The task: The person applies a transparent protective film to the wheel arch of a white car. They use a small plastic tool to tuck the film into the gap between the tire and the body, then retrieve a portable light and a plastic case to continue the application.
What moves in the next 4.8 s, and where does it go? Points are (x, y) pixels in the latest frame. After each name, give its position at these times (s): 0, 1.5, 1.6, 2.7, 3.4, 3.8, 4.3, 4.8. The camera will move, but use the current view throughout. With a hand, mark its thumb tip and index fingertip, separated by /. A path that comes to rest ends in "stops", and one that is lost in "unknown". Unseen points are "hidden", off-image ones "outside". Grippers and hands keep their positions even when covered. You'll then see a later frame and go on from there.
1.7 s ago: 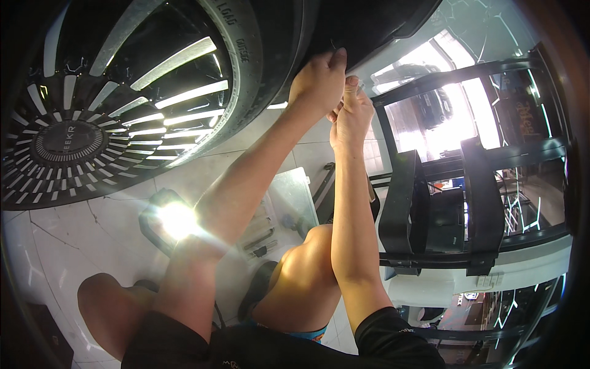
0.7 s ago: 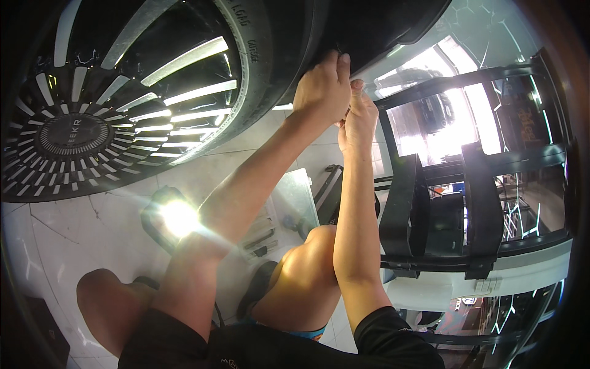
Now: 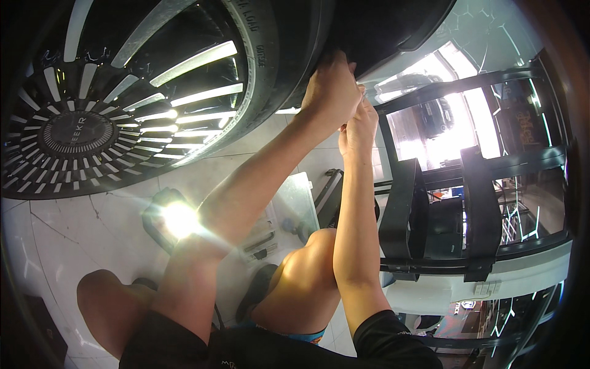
small metal L-shaped hex key: hidden hidden hidden (341, 107) (362, 118) (350, 88) (345, 87) (345, 87)
left hand: (352, 63)/(344, 68) (259, 216)/(260, 214) (259, 218)/(260, 216) (326, 99)/(334, 101) (347, 86)/(348, 88) (339, 66)/(341, 65) (339, 66)/(341, 70) (340, 65)/(341, 69)
right hand: (362, 84)/(345, 101) (331, 110)/(322, 126) (329, 111)/(320, 126) (364, 100)/(330, 104) (362, 114)/(354, 98) (359, 106)/(355, 89) (349, 110)/(347, 93) (347, 111)/(346, 94)

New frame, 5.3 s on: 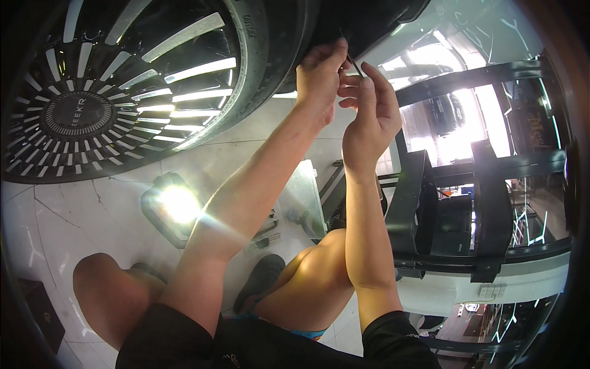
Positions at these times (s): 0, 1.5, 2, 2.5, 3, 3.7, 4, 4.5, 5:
small metal L-shaped hex key: (356, 66) (351, 69) (349, 73) hidden hidden (320, 48) (324, 46) (327, 45) (330, 44)
left hand: (341, 43)/(344, 53) (341, 45)/(344, 49) (342, 45)/(345, 51) (342, 50)/(341, 51) (336, 51)/(331, 45) (321, 46)/(315, 38) (322, 42)/(320, 35) (335, 40)/(332, 37) (335, 41)/(330, 33)
right hand: (366, 80)/(361, 66) (362, 78)/(354, 71) (356, 91)/(351, 81) (336, 89)/(331, 83) (304, 67)/(296, 61) (320, 66)/(310, 51) (330, 58)/(324, 45) (339, 47)/(344, 32) (333, 54)/(332, 42)

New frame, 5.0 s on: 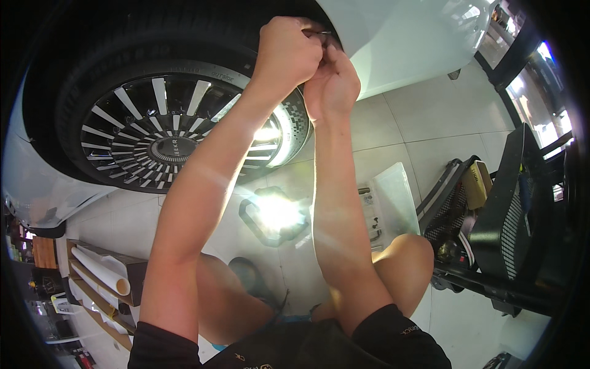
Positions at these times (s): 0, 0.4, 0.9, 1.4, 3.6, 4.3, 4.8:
small metal L-shaped hex key: (324, 41) (334, 51) (344, 63) (342, 62) (335, 60) stops
left hand: (322, 36)/(322, 30) (328, 40)/(329, 40) (329, 44)/(336, 40) (330, 44)/(333, 38) (316, 46)/(323, 52) (320, 44)/(322, 46) (324, 36)/(326, 37)
right hand: (333, 47)/(323, 38) (327, 69)/(321, 66) (342, 72)/(338, 71) (346, 69)/(335, 68) (341, 65)/(325, 68) (344, 75)/(329, 78) (346, 87)/(334, 86)

